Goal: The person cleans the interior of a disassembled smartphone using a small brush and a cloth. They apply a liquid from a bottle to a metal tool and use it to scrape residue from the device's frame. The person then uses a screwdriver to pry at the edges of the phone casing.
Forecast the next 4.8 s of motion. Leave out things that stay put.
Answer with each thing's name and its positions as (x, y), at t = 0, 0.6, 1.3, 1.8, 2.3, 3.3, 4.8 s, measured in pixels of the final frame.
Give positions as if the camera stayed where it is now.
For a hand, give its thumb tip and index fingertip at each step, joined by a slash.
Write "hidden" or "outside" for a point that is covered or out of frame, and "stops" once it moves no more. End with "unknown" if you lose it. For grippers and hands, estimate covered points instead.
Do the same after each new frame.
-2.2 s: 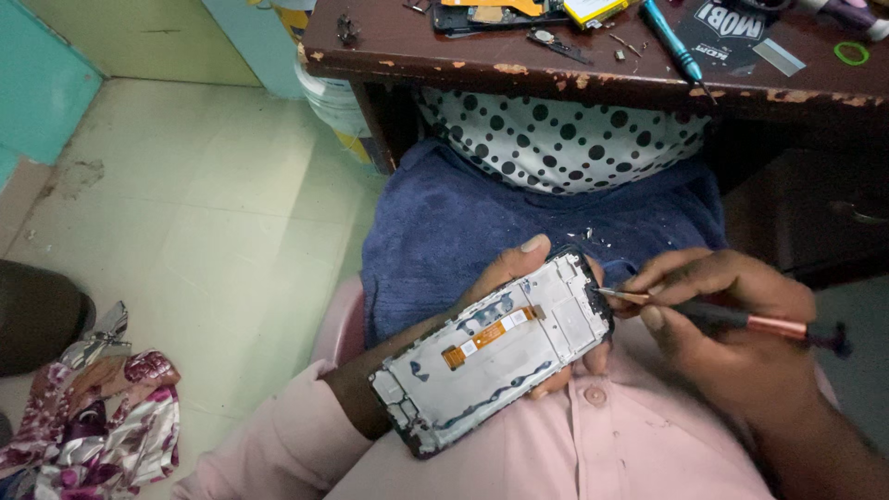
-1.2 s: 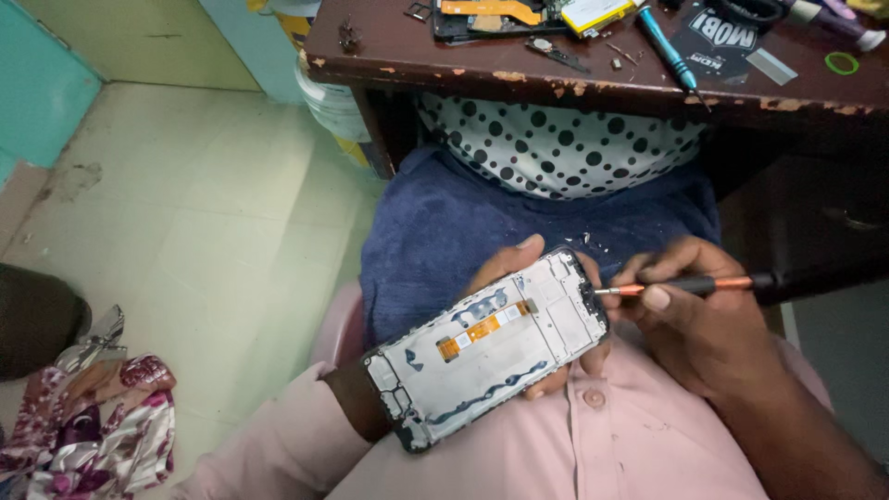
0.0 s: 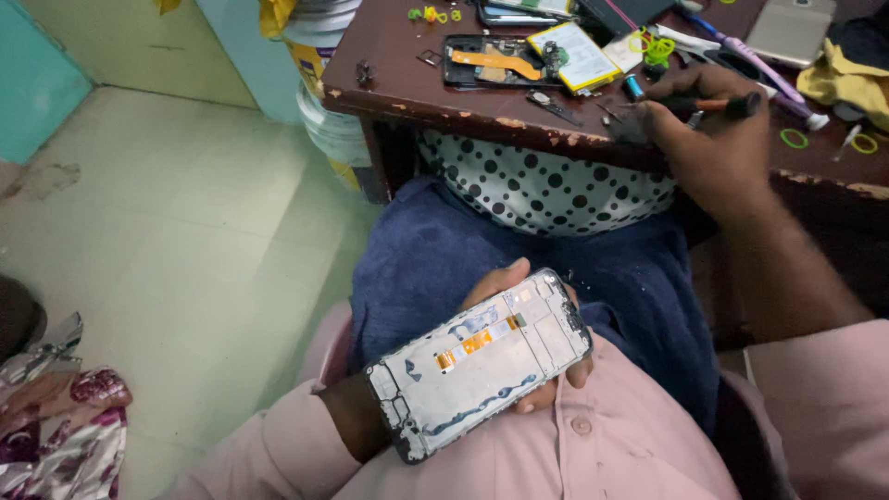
smartphone frame with orange flex cable: (479, 365) (488, 347) (532, 257) (542, 241) (555, 275) (545, 283) (543, 277)
black and copper screwdriver: (694, 104) (686, 231) (676, 395) (648, 390) (673, 371) (721, 208) (733, 158)
yellow cleaning cloth: (847, 83) (847, 83) (847, 83) (847, 83) (847, 83) (847, 83) (847, 62)
left hand: (520, 262)/(568, 313) (502, 242)/(565, 297) (454, 187)/(555, 196) (466, 207)/(586, 229) (486, 234)/(584, 240) (488, 233)/(594, 244) (491, 224)/(589, 240)
right hand: (645, 112)/(656, 106) (694, 248)/(694, 228) (599, 369)/(609, 330) (589, 364)/(605, 333) (645, 318)/(630, 287) (702, 226)/(754, 197) (840, 96)/(868, 80)

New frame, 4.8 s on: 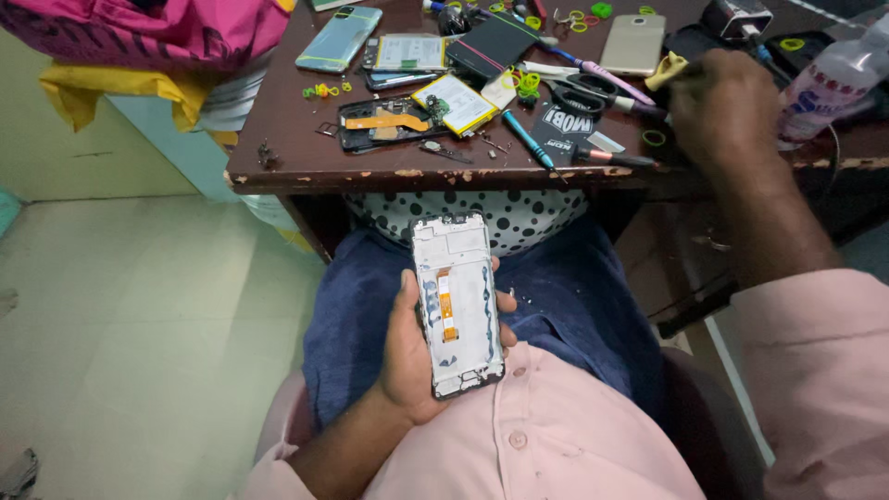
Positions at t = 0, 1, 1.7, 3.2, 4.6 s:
black and copper screwdriver: (615, 158) hidden hidden (592, 129) (565, 143)
yellow cleaning cloth: (668, 69) (655, 223) (579, 308) (625, 222) (517, 327)
right hand: (679, 94)/(696, 77) (676, 194)/(673, 176) (547, 265)/(544, 259) (610, 139)/(623, 131) (528, 289)/(507, 253)

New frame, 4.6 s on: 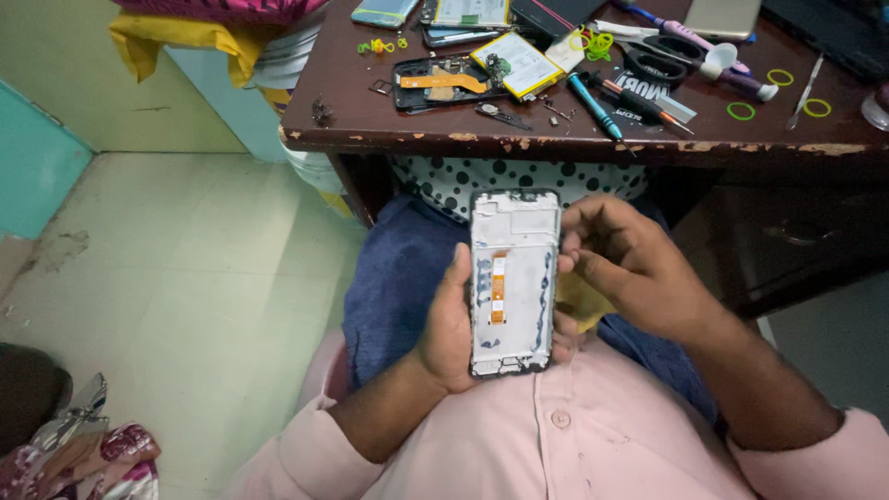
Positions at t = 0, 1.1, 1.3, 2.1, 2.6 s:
yellow cleaning cloth: (581, 297) (586, 283) (595, 293) (598, 289) (592, 303)
left hand: (455, 240)/(553, 243) (459, 239)/(547, 249) (458, 241)/(547, 249) (462, 242)/(555, 254) (452, 239)/(543, 267)
right hand: (582, 265)/(563, 225) (621, 274)/(608, 268) (634, 257)/(617, 265) (613, 231)/(587, 259) (623, 299)/(616, 300)

